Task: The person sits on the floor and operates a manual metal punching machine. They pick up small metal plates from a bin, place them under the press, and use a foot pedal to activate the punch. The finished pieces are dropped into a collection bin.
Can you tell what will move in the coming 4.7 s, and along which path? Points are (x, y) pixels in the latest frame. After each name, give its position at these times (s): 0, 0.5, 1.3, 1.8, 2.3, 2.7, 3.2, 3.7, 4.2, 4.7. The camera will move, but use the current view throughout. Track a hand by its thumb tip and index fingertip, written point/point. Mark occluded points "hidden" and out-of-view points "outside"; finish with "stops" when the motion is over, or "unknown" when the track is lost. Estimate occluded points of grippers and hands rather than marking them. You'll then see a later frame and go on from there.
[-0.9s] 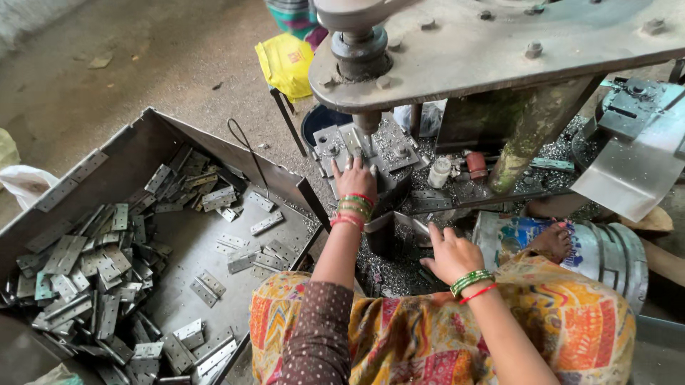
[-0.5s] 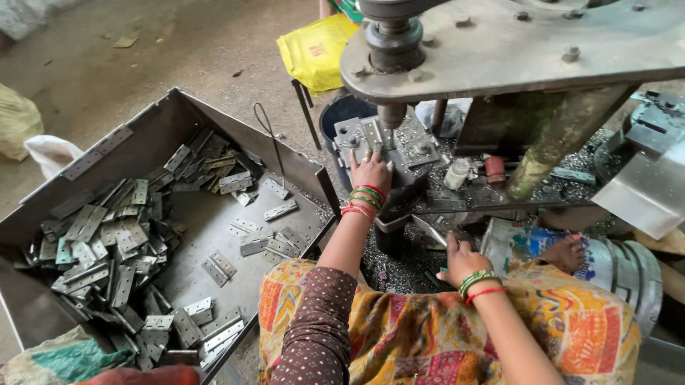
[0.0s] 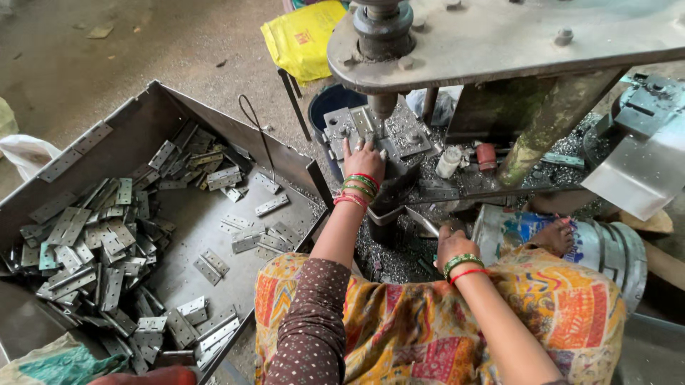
metal lever handle: (423, 222) (426, 218) (427, 215) (424, 206) (424, 209) (421, 213) (434, 214) (430, 214) (425, 215) (434, 216)
steel hinge: (272, 204) (272, 204) (272, 204) (281, 194) (275, 197) (280, 181) (378, 169) (387, 159) (392, 163) (380, 159)
left hand: (384, 156)/(376, 161) (380, 157)/(374, 155) (291, 180)/(282, 166) (277, 197)/(280, 187) (271, 201)/(271, 196) (282, 190)/(272, 188) (375, 196)/(379, 182) (402, 171)/(402, 158) (402, 188)/(401, 176) (388, 179)/(384, 170)
right hand: (436, 262)/(450, 231) (436, 247)/(447, 223) (439, 234)/(448, 217) (435, 217)/(447, 217) (435, 221)/(446, 215) (433, 229)/(446, 225) (440, 230)/(450, 225) (452, 230)/(451, 226) (442, 221)/(450, 229) (443, 233)/(452, 227)

